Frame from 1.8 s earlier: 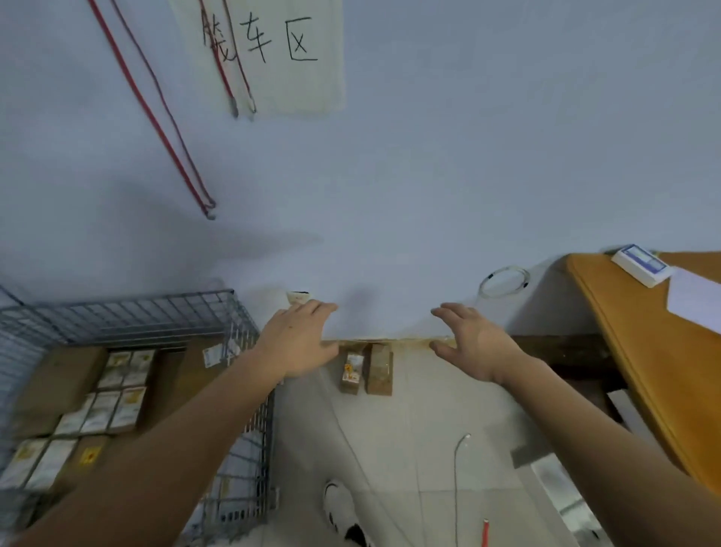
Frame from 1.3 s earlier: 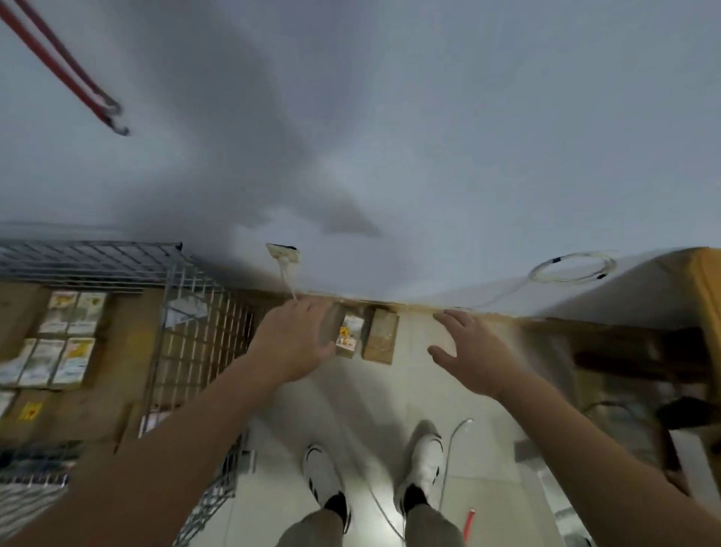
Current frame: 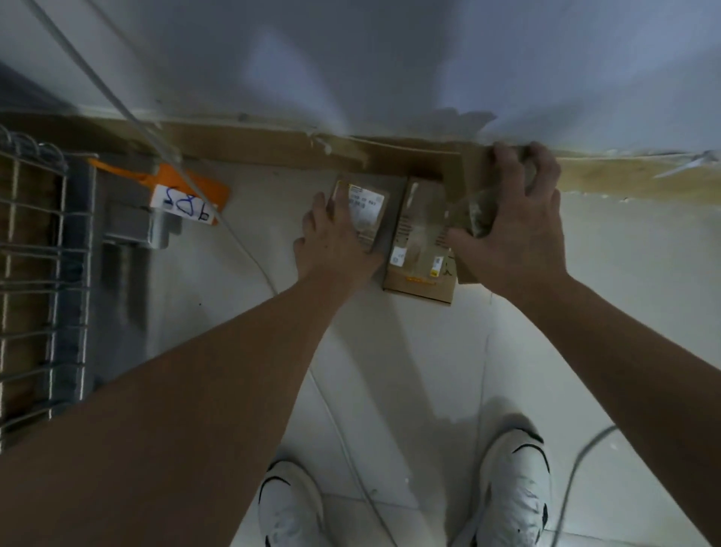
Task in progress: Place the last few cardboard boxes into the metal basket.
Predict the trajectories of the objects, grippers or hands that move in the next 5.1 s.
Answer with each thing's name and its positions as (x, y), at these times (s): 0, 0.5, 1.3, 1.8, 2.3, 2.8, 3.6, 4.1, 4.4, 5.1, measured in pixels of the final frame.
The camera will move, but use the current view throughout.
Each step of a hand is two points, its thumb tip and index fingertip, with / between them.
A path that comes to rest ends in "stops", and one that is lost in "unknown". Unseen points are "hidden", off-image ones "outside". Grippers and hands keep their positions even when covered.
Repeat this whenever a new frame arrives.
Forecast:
small box with white label and crumpled yellow sticker: (358, 220) (317, 160) hidden hidden hidden hidden hidden hidden outside outside
plain brown taped box: (479, 214) (584, 217) hidden hidden hidden hidden hidden hidden outside outside
left hand: (388, 243)/(339, 183) (363, 198)/(294, 63) unknown
right hand: (449, 229)/(497, 146) (564, 270)/(639, 50) unknown

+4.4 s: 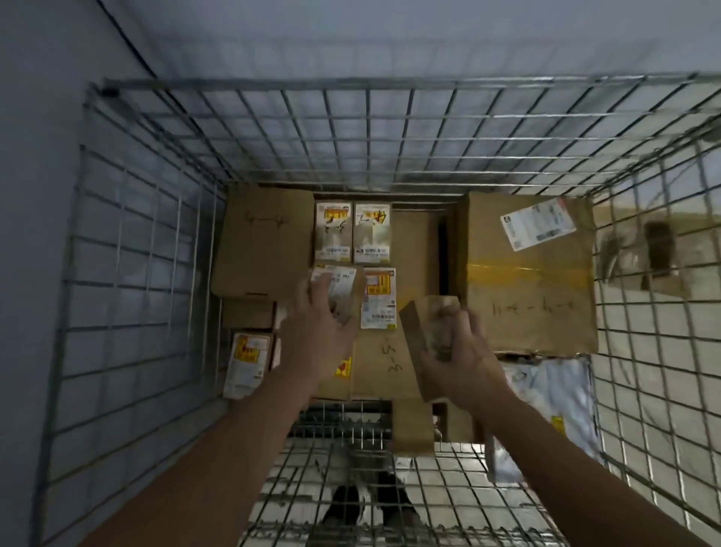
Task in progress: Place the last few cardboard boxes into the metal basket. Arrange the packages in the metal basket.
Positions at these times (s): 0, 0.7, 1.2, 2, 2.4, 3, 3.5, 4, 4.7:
small box with white label and crumpled yellow sticker: (337, 295) (335, 214) (330, 223) stops
plain brown taped box: (433, 341) (389, 223) (372, 225) stops
left hand: (360, 314)/(331, 276) (359, 224)/(343, 202) (345, 226)/(337, 205) unknown
right hand: (414, 345)/(442, 304) (370, 232)/(391, 201) (370, 245)/(381, 204) unknown

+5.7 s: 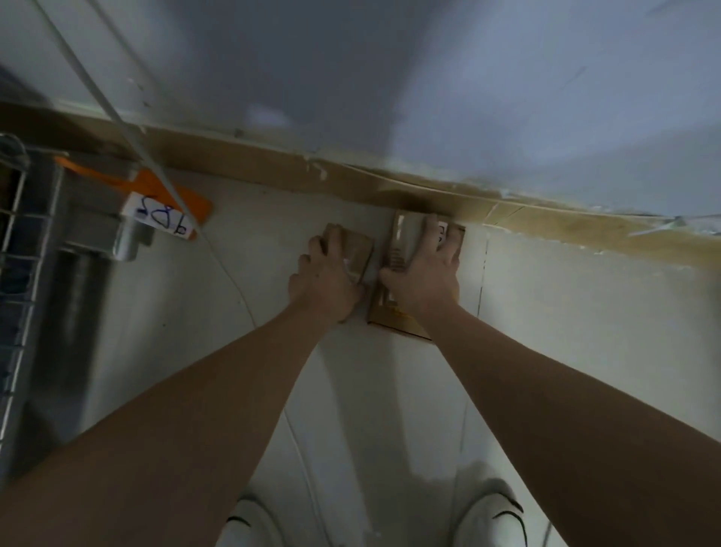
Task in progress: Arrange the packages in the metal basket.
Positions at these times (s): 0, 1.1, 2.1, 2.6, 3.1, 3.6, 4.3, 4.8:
small brown box with torn label remnants: (349, 262) hidden hidden hidden hidden hidden outside outside
taped brown box with small stickers: (419, 262) hidden hidden hidden hidden hidden outside outside

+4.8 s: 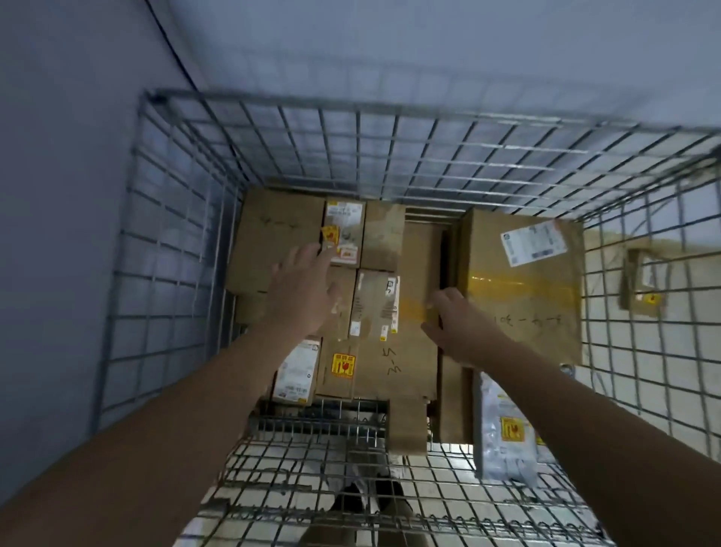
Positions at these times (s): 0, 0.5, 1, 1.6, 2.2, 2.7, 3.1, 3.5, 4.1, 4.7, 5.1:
flat box with barcode label and yellow sticker: (647, 283) (647, 283) (647, 283) (647, 283) (647, 283) (647, 283) (647, 283) (647, 283) (684, 288) outside hidden
left hand: (337, 280)/(334, 248) (659, 244)/(604, 30) unknown
right hand: (422, 321)/(425, 301) outside unknown

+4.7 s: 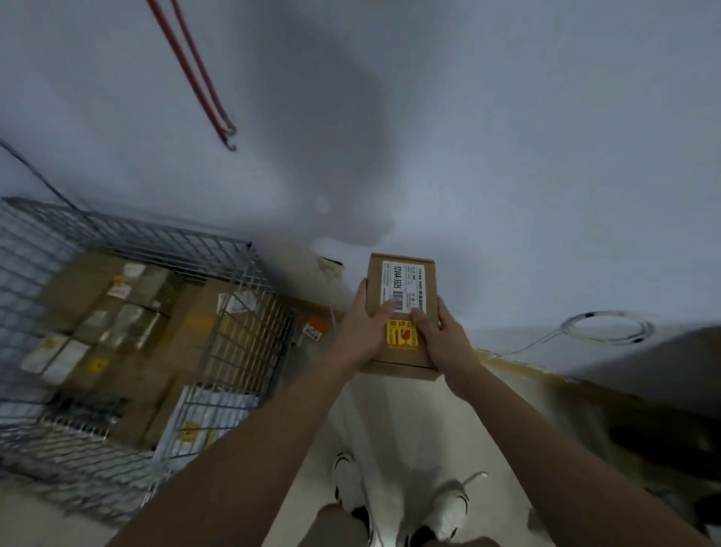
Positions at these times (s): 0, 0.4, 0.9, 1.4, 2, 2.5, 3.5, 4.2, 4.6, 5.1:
flat box with barcode label and yellow sticker: (401, 315) (314, 337) (5, 515) outside outside outside (139, 313) (179, 306) (191, 306) (191, 304)
left hand: (391, 299)/(379, 279) (283, 327)/(269, 295) outside outside outside outside (105, 318)/(113, 304) (156, 314)/(163, 300) (168, 311)/(173, 301) (170, 305)/(177, 300)
right hand: (415, 308)/(415, 294) (320, 333)/(319, 306) outside outside outside outside (119, 324)/(148, 309) (168, 314)/(187, 304) (178, 314)/(194, 305) (177, 313)/(190, 308)

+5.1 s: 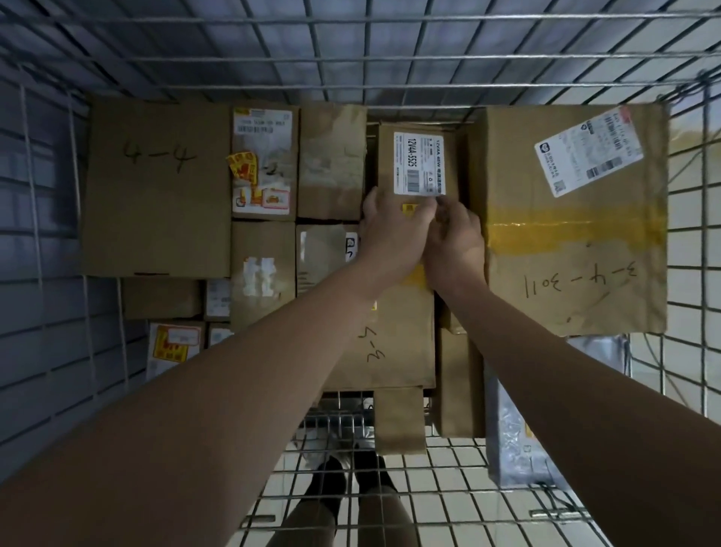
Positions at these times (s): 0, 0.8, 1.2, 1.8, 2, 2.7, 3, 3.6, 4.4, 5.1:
flat box with barcode label and yellow sticker: (417, 184) (407, 187) (408, 196) stops
small box with red-edged label and yellow sticker: (175, 352) (175, 352) (175, 352) (175, 352) (175, 352) (176, 364) (180, 368) (142, 378) (232, 350) (377, 198)
small box with white shipping label: (221, 338) (221, 338) (221, 338) (221, 338) (221, 338) (243, 358) (255, 366) (237, 375) (390, 347) (461, 206)
small brown box with yellow fragile sticker: (298, 363) (298, 363) (298, 363) (298, 363) (298, 363) (298, 363) (317, 365) (323, 375) stops
left hand: (428, 198)/(403, 182) (425, 218)/(411, 197) (194, 290)/(150, 195) (129, 437)/(98, 379) (178, 405)/(145, 359) (211, 374)/(184, 338) (220, 387)/(187, 345) (188, 398)/(144, 356) (287, 375)/(234, 322) (420, 236)/(386, 171)
right hand: (435, 214)/(443, 193) (421, 256)/(415, 197) (409, 304)/(429, 214) (262, 453)/(282, 386) (278, 412)/(302, 359) (231, 417)/(210, 356) (266, 419)/(226, 371) (202, 437)/(220, 377) (359, 411)/(387, 338) (424, 235)/(455, 190)

